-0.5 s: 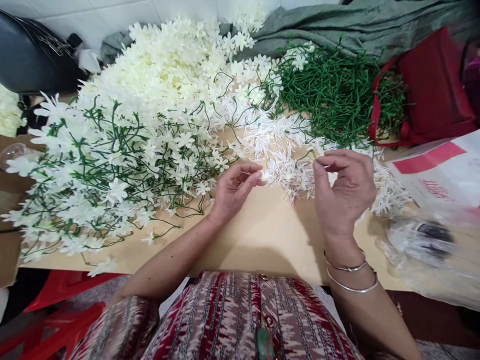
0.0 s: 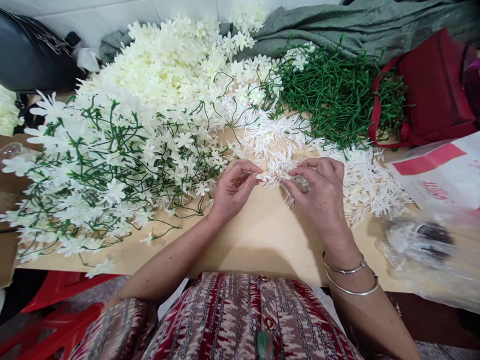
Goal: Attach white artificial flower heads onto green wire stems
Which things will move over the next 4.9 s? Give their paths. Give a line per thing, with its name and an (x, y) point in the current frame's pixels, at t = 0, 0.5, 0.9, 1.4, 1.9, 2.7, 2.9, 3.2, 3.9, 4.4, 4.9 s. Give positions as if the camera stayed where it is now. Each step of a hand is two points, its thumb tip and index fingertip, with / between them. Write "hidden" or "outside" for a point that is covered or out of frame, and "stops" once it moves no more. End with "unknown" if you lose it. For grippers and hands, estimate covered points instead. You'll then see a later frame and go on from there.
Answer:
green wire stem: (299, 181) (308, 180) (316, 180) (328, 179) stops
white artificial flower head: (263, 177) (260, 181) (259, 173) (260, 171) (265, 176) (258, 173) (255, 168) (257, 170) (264, 177) (264, 173) (264, 178)
left hand: (258, 177)/(262, 174) (257, 176)/(259, 179) (259, 174)/(257, 169) (259, 177)/(260, 166) (262, 180)/(267, 171) (256, 172)/(252, 172) (254, 170)/(249, 169) (256, 171)/(251, 170) (262, 178)/(262, 176) stops
right hand: (283, 178)/(288, 177) (315, 166)/(315, 160) (291, 163)/(288, 169) (269, 178)/(268, 185) (266, 182)/(269, 188) (272, 182)/(272, 188) (280, 180)/(279, 185) (274, 179)/(274, 177) (266, 176)/(268, 182) (265, 176)/(267, 179) (267, 178)/(271, 176)

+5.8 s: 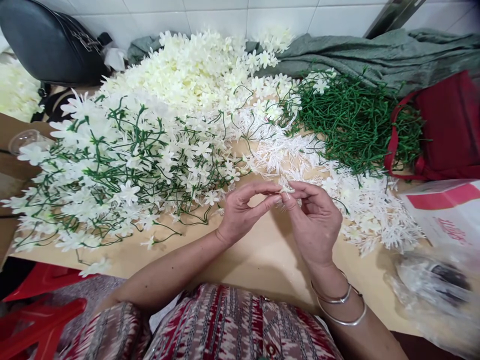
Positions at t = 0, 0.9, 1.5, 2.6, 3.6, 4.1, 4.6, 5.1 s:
white artificial flower head: (285, 187) (282, 191) hidden (294, 186) (299, 187) (299, 187) (304, 186) (325, 182)
left hand: (281, 201)/(282, 193) (273, 189)/(274, 181) (323, 183)/(324, 185) (295, 190)/(287, 185) (285, 182)/(280, 181) (283, 176)/(292, 167) (264, 138)/(269, 141) (291, 175)/(283, 178)
right hand: (282, 194)/(287, 187) (282, 191)/(286, 194) (268, 206)/(263, 201) (294, 190)/(297, 190) (297, 188)/(300, 189) (300, 188)/(302, 189) (302, 187)/(304, 189) (324, 180)/(328, 185)

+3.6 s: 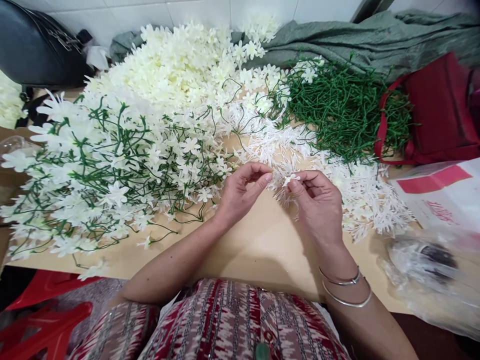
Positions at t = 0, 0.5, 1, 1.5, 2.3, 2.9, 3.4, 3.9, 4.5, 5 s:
white artificial flower head: (289, 179) (290, 179) (295, 178) (315, 172) (289, 187) (276, 189) (278, 189) (280, 190) (275, 191) (279, 187)
forked green wire stem: hidden hidden hidden (271, 176) (271, 198) (267, 202) (268, 203) (269, 204) (266, 205) (268, 201)
left hand: (274, 175)/(271, 174) (274, 169)/(282, 160) (254, 132)/(260, 135) (280, 168)/(274, 171) (277, 190)/(277, 189) (275, 191)/(270, 196) (277, 192)/(273, 195) (278, 193)/(273, 196) (275, 193)/(272, 198) (274, 189)/(270, 191)
right hand: (288, 180)/(291, 181) (290, 180)/(292, 181) (293, 179)/(295, 180) (313, 171)/(317, 175) (284, 188)/(288, 187) (273, 190)/(279, 193) (273, 189)/(280, 190) (275, 190)/(282, 190) (272, 193)/(279, 194) (301, 173)/(298, 173)

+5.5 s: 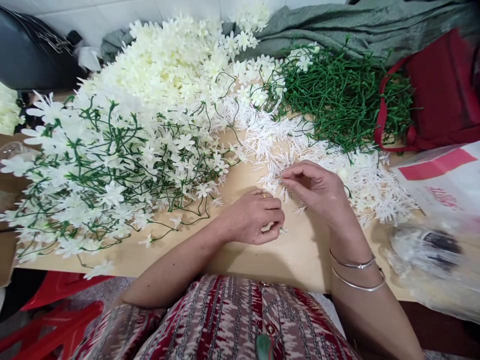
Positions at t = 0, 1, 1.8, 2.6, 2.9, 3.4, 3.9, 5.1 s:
white artificial flower head: hidden (267, 180) (263, 173) (270, 173) (267, 174) (264, 169) (271, 176) (264, 169)
left hand: (279, 223)/(278, 227) (264, 180)/(259, 181) (262, 173)/(263, 170) (267, 179)/(266, 173) (266, 180)/(263, 170) (261, 173)/(258, 179) (269, 179)/(265, 182) (266, 171)/(259, 169)
right hand: (283, 181)/(281, 181) (288, 174)/(289, 175) (284, 177)/(282, 182) (281, 179)/(281, 172) (293, 171)/(288, 171) (285, 176)/(288, 177) (271, 186)/(279, 185) (295, 170)/(294, 165)

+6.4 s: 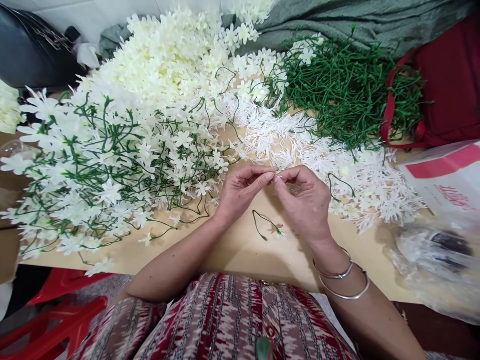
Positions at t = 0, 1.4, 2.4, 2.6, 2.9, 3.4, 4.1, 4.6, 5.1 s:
white artificial flower head: (281, 233) (281, 233) (284, 227) (291, 207) (293, 197) (290, 201) (287, 205) (285, 206) (285, 195)
forked green wire stem: (262, 222) (262, 222) (269, 224) (274, 206) (271, 193) (270, 197) (268, 200) (267, 201) (268, 192)
white artificial flower head: (277, 175) (278, 174) (300, 163) (296, 169) (286, 182) (282, 182) (277, 184) (275, 183) (277, 177)
left hand: (276, 178)/(276, 173) (274, 183)/(274, 179) (281, 234)/(279, 238) (285, 197)/(278, 199) (276, 183)/(272, 185) (278, 183)/(270, 186) (276, 184)/(271, 188) (276, 185)/(271, 187) (275, 181)/(269, 181)
right hand: (274, 179)/(278, 187) (281, 176)/(280, 177) (298, 164)/(307, 165) (291, 169)/(297, 168) (280, 182)/(284, 178) (277, 182)/(282, 183) (271, 186)/(278, 185) (269, 185)/(276, 185) (279, 178)/(281, 172)

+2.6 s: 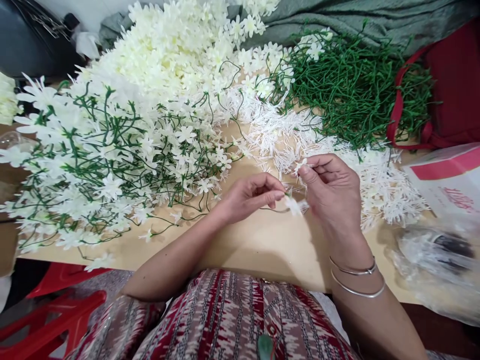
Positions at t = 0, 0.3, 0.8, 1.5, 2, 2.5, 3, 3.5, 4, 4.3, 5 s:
white artificial flower head: (295, 206) (296, 196) (294, 200) (290, 204) (288, 205) (289, 194) (287, 197) (287, 202) hidden hidden hidden
forked green wire stem: (277, 204) (274, 192) (273, 195) (270, 199) (269, 199) (271, 190) (270, 194) (271, 197) hidden hidden hidden
white artificial flower head: (300, 167) (290, 180) (286, 180) (280, 182) (278, 181) (280, 175) (279, 180) (279, 182) hidden hidden hidden
left hand: (289, 196)/(281, 197) (280, 181)/(275, 183) (282, 181)/(274, 184) (280, 182)/(274, 186) (280, 183)/(274, 185) (279, 179)/(273, 179) (279, 181)/(274, 185) (279, 186)/(275, 188) (229, 170)/(231, 172) (233, 191)/(226, 200) (291, 202)/(289, 192)
right hand: (295, 167)/(301, 167) (284, 180)/(287, 176) (281, 180)/(285, 181) (274, 184)/(282, 183) (272, 183)/(279, 183) (283, 176)/(284, 170) (273, 182)/(279, 176) (273, 185)/(283, 182) (329, 157)/(335, 162) (308, 171)/(308, 170) (342, 159)/(337, 153)

